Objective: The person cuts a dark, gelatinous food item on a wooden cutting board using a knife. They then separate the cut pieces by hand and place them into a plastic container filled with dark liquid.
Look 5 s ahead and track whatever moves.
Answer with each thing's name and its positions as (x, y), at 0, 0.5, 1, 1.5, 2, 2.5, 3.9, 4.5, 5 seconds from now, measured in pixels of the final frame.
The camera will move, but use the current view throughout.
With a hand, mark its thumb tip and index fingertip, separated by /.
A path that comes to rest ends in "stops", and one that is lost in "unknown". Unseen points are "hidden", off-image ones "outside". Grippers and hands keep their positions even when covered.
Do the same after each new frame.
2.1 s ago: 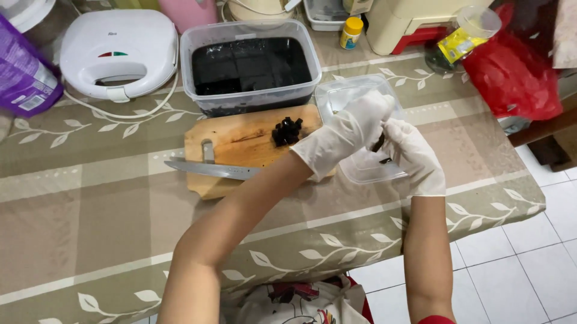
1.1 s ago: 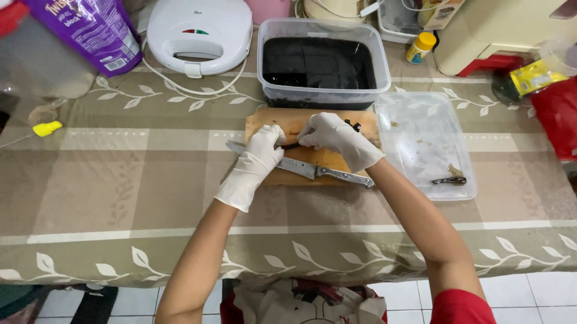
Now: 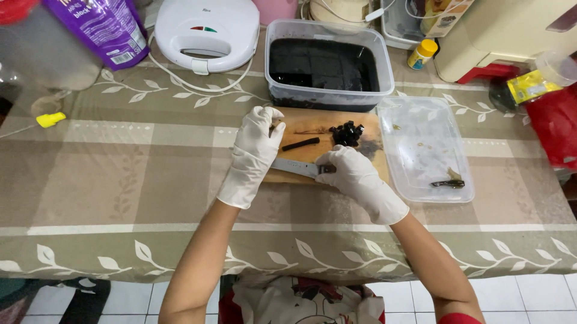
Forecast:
long steel kitchen knife: (305, 168) (310, 163) (338, 161) (347, 175) (346, 180) (345, 181) (338, 184) (339, 187) (335, 187)
black jelly strip: (300, 144) (300, 144) (300, 144) (312, 140) (311, 139) (310, 140) stops
left hand: (283, 124)/(280, 118) (283, 120)/(281, 114) (294, 120)/(292, 115) (315, 144)/(307, 137) (313, 145)/(307, 138) (313, 144)/(307, 138) (309, 145)/(304, 140) (306, 146)/(300, 141) (304, 146)/(298, 142)
right hand: (319, 180)/(318, 164) (319, 179)/(325, 166) (338, 179)/(349, 174) (346, 186)/(348, 174) (349, 190)/(347, 177) (347, 190)/(345, 176) (340, 194)/(340, 179) (340, 197)/(340, 184) (336, 200)/(336, 186)

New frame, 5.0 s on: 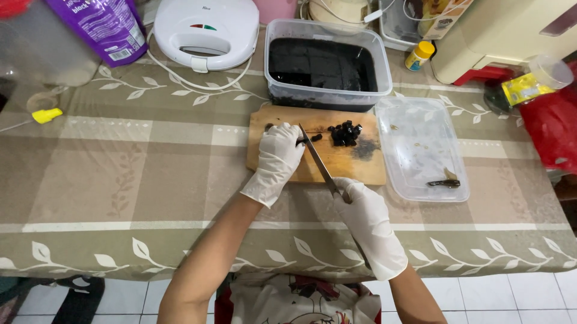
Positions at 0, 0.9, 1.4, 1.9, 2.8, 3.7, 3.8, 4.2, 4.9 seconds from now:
long steel kitchen knife: (332, 185) (334, 188) (327, 186) (329, 190) (320, 186) (318, 190) (317, 189) (317, 190) (313, 188)
left hand: (302, 145)/(296, 141) (298, 145)/(291, 141) (297, 146)/(290, 141) (294, 147)/(288, 142) (290, 147)/(285, 143) (285, 147)/(281, 142) stops
right hand: (333, 198)/(333, 184) (334, 198)/(335, 185) (328, 198)/(327, 184) (331, 200)/(332, 188) (320, 195)/(321, 182) (320, 201)/(319, 187) (319, 199)/(319, 185) (319, 201)/(319, 187) (314, 200)/(313, 185)

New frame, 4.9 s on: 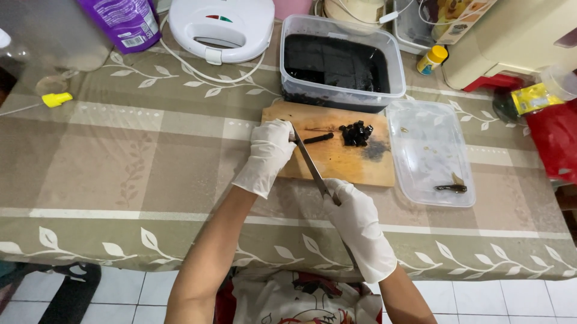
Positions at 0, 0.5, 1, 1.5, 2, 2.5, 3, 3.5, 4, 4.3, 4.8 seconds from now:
long steel kitchen knife: (322, 187) (322, 189) (346, 177) (329, 169) (331, 162) stops
black jelly strip: (315, 140) (315, 140) (315, 140) (315, 140) (315, 140) (317, 139) (320, 137) (334, 130) stops
left hand: (296, 144)/(291, 139) (295, 144)/(291, 139) (294, 130)/(291, 125) (299, 137)/(296, 134) (299, 140)/(299, 136) (303, 140)/(303, 135) (312, 145)/(310, 135) (335, 137)/(333, 130) (336, 130)/(339, 128) (368, 138)/(365, 132) (441, 187)/(437, 174)
right hand: (325, 199)/(324, 184) (325, 202)/(325, 186) (350, 184)/(347, 172) (341, 171)/(334, 167) (338, 158)/(331, 152) (338, 155)/(330, 148) (326, 140)/(319, 129) (338, 138)/(337, 131) (378, 138)/(373, 130) (432, 158)/(428, 146) (462, 192)/(455, 179)

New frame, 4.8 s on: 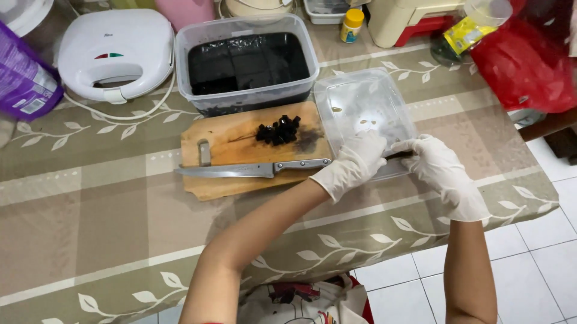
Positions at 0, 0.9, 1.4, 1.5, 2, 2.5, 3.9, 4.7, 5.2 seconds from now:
long steel kitchen knife: (255, 170) (255, 170) (255, 170) (255, 170) (255, 170) (255, 170) (256, 174) (287, 167) (281, 180)
black jelly strip: (398, 155) (400, 158) (395, 155) (383, 153) (315, 150) (244, 150) (235, 153) (232, 152) (244, 146)
left hand: (385, 160)/(380, 148) (390, 156)/(383, 150) (390, 147)/(388, 142) (385, 146)/(385, 142) (318, 132)/(321, 131) (235, 151)/(237, 145) (223, 156)/(220, 157) (222, 142)/(212, 134) (251, 150)/(241, 143)
right hand: (398, 163)/(389, 151) (398, 163)/(394, 156) (389, 155)/(389, 147) (381, 151)/(382, 146) (314, 144)/(312, 139) (260, 155)/(256, 148) (275, 180)/(269, 166) (288, 188)/(296, 175) (289, 204)/(282, 174)

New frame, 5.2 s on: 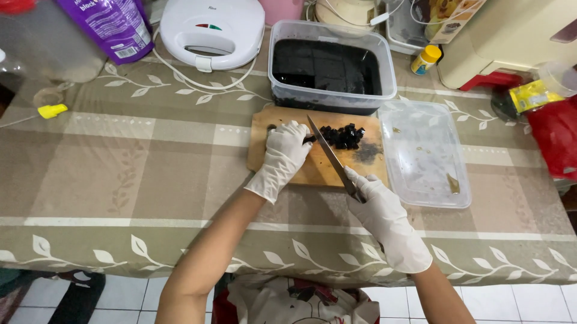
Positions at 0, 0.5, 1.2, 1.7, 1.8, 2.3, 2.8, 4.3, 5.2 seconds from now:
long steel kitchen knife: (344, 178) (344, 181) (342, 180) (343, 182) (341, 182) (338, 181) (338, 183) (328, 184) (328, 187)
left hand: (311, 145)/(304, 136) (312, 142)/(306, 136) (310, 143)/(304, 138) (308, 144)/(302, 139) (308, 145)/(302, 139) (307, 145)/(301, 139) (304, 146)/(298, 140) (299, 148)/(293, 142) (290, 150)/(286, 145)
right hand: (349, 202)/(347, 173) (349, 205)/(346, 177) (345, 202)/(343, 174) (346, 207)/(344, 178) (345, 207)/(342, 178) (333, 200)/(337, 178) (342, 207)/(340, 179) (329, 207)/(328, 176) (332, 213)/(330, 181)

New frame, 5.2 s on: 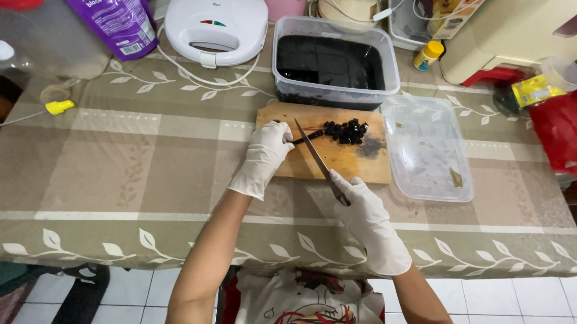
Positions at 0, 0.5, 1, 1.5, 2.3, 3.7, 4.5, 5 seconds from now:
long steel kitchen knife: (332, 182) (327, 180) (325, 184) (321, 184) (320, 186) (400, 151) (407, 146) (407, 146)
black jelly strip: (307, 138) (307, 138) (306, 137) (305, 137) (309, 136) (322, 129) stops
left hand: (293, 146)/(289, 141) (290, 147)/(288, 141) (288, 147)/(287, 142) (287, 148)/(286, 143) (288, 147)/(288, 142) (306, 134)/(306, 121) (331, 79)/(324, 63) (334, 41)/(321, 20)
right hand: (335, 207)/(334, 176) (331, 203)/(328, 175) (334, 209)/(330, 180) (327, 208)/(325, 179) (326, 210)/(322, 179) (390, 164)/(396, 144) (338, 140)/(337, 131) (308, 146)/(307, 141)

